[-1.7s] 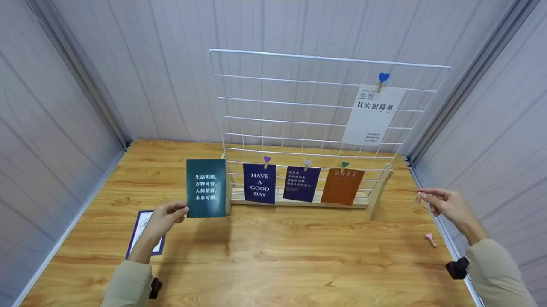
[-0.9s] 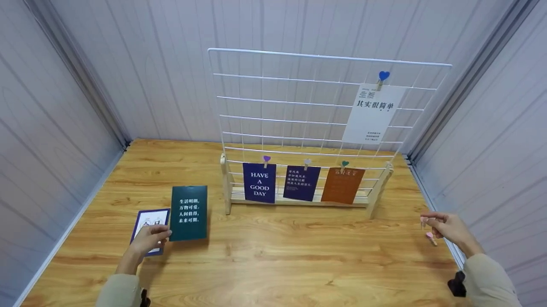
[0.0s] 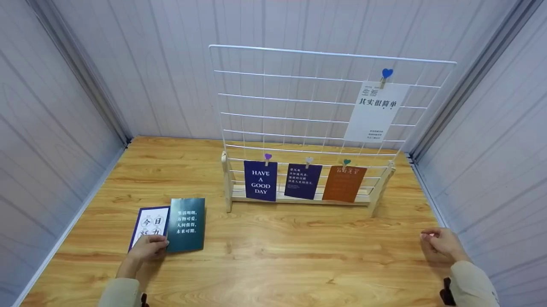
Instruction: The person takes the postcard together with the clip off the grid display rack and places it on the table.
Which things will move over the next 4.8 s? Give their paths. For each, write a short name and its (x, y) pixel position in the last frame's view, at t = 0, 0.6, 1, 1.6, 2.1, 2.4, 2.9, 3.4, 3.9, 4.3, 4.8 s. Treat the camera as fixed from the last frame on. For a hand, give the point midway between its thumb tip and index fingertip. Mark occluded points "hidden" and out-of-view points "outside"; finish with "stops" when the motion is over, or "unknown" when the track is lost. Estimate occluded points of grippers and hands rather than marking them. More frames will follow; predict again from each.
left hand: (165, 242) (166, 245) (167, 246) (166, 233) (196, 204) (218, 195) (248, 191) (275, 184) (295, 170) (311, 160) (324, 148)
right hand: (420, 233) (424, 230) (423, 230) (423, 223) (419, 198) (415, 185) (407, 172) (398, 158) (396, 141) (396, 125) (400, 107)

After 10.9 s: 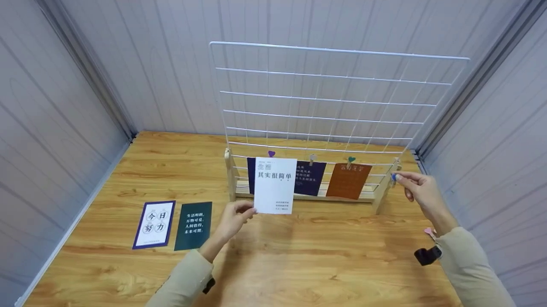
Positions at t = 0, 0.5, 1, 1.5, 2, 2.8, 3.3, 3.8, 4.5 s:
white postcard with black text: (275, 186) (260, 197) (248, 210) (241, 220) (237, 225) (234, 226) (233, 227) (238, 233) (238, 233)
blue heart clip: (394, 179) (396, 196) (403, 210) (411, 221) (421, 227) stops
left hand: (254, 207) (239, 219) (228, 232) (221, 241) (218, 245) (214, 248) (213, 246) (212, 245) (227, 217)
right hand: (390, 173) (394, 190) (400, 205) (410, 216) (416, 222) (419, 227) (417, 227) (420, 217) (396, 201)

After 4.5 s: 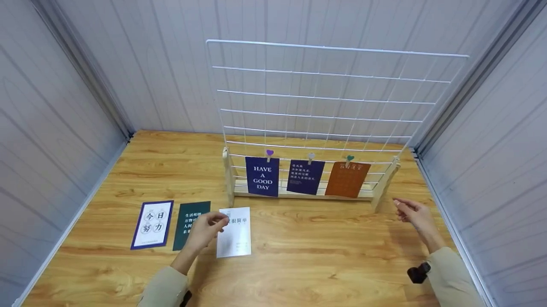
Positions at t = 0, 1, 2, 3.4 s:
left hand: (225, 217) (246, 200) (248, 188) (246, 175)
right hand: (394, 200) (342, 197) (303, 187) (275, 156)

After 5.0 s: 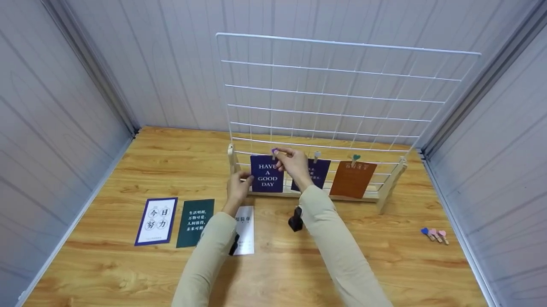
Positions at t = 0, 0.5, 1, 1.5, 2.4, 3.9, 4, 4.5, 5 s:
blue HAVE A GOOD DAY postcard: (268, 174) (267, 175) (268, 175) (271, 181) (277, 200) (278, 222) (278, 224) stops
purple heart clip: (275, 153) (277, 153) (278, 152) (282, 163) (305, 185) (349, 208) (353, 210) (375, 221) (399, 226)
left hand: (249, 174) (249, 174) (250, 175) (252, 181) (258, 200) (260, 220) stops
right hand: (272, 149) (273, 146) (274, 147) (278, 157) (302, 181) (347, 204) (349, 206) (374, 217) (398, 222)

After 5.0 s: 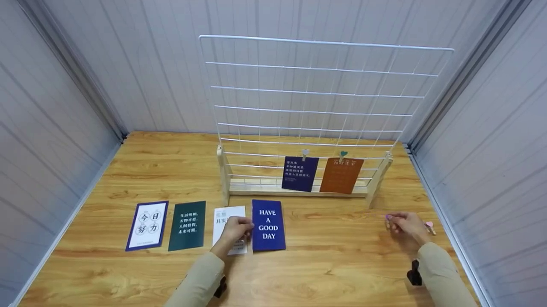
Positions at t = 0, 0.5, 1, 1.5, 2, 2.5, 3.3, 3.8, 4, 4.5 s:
purple heart clip: (388, 219) (403, 222) stops
left hand: (251, 223) (250, 224) (248, 225) (246, 225) (248, 216) (253, 201) (267, 189) (270, 186) (272, 185) (276, 177)
right hand: (386, 215) (400, 218) (401, 219) (403, 218) (406, 206) (389, 191) (362, 181) (350, 179) (344, 177) (329, 169)

